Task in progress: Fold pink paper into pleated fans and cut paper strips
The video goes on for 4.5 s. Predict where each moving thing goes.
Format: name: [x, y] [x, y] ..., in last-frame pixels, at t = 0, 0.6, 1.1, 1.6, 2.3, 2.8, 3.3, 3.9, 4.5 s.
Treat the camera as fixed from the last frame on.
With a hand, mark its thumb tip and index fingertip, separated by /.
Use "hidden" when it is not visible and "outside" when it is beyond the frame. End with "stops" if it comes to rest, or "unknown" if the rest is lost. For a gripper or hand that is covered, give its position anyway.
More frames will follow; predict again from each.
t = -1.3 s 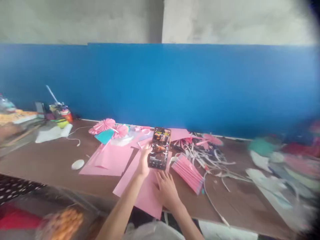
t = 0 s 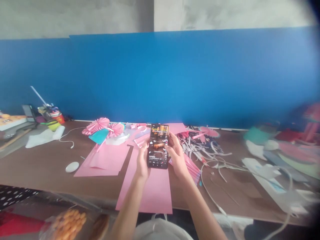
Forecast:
left hand: [147, 142]/[153, 135] [147, 145]/[155, 139] [142, 146]/[152, 140] [143, 146]/[152, 141] [145, 146]/[153, 141] [145, 146]/[153, 141] stops
right hand: [165, 145]/[167, 132] [161, 150]/[168, 134] [162, 155]/[165, 137] [166, 146]/[167, 137] [163, 150]/[164, 138] [164, 151]/[164, 139] [164, 154]/[165, 140] [162, 157]/[165, 138] [159, 154]/[165, 138]

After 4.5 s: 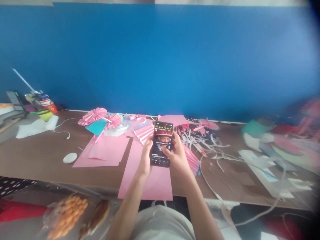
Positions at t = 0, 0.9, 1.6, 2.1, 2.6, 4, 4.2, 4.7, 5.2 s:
black smartphone: [162, 144] [163, 144] [162, 145] [162, 144] [162, 144] [160, 142] [161, 142] [162, 145] [154, 138]
left hand: [152, 139]/[157, 134] [154, 140]/[158, 135] [152, 140]/[158, 135] [152, 139]/[158, 135] [153, 140]/[159, 136] [148, 140]/[150, 128] [148, 140]/[150, 128] [151, 141]/[153, 129] [139, 138]/[142, 124]
right hand: [162, 146]/[168, 130] [172, 139]/[170, 134] [169, 145]/[169, 133] [167, 152]/[170, 132] [170, 151]/[174, 130] [168, 148]/[171, 133] [170, 148]/[172, 135] [173, 147]/[173, 138] [172, 155]/[169, 155]

